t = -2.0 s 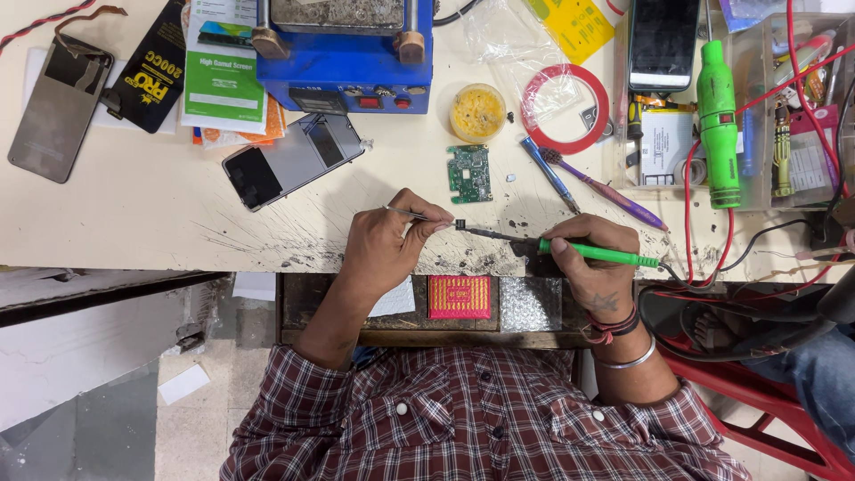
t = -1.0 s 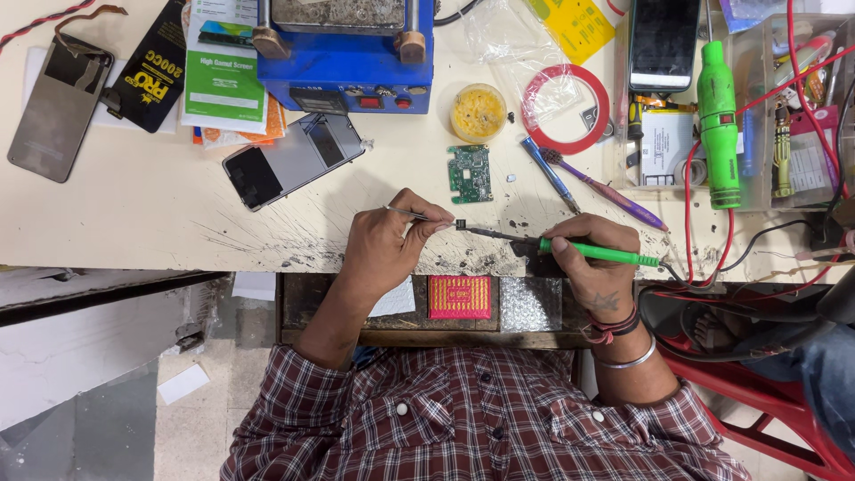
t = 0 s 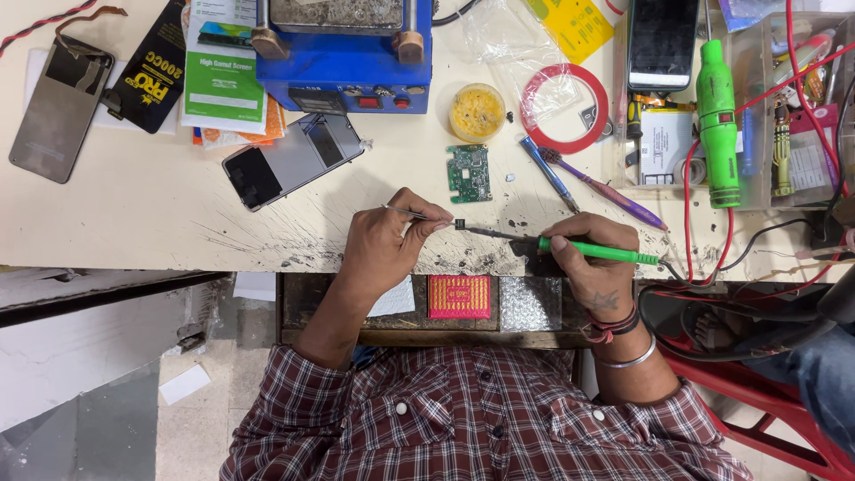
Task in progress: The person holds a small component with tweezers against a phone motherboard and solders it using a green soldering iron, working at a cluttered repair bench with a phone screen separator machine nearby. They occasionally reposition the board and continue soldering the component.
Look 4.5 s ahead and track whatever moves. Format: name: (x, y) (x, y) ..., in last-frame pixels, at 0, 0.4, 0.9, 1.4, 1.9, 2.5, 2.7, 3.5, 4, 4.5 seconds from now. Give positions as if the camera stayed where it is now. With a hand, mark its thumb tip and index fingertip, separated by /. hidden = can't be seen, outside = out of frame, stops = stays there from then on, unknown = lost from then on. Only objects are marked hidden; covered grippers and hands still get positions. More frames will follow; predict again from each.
left hand: (444, 220)/(435, 217) (443, 221)/(435, 216) (444, 220)/(435, 217) (444, 221)/(434, 216) (443, 220)/(433, 215) (444, 221)/(435, 218) (444, 220)/(434, 215) (442, 218)/(432, 213) (434, 217)/(431, 211) (430, 216)/(418, 212)

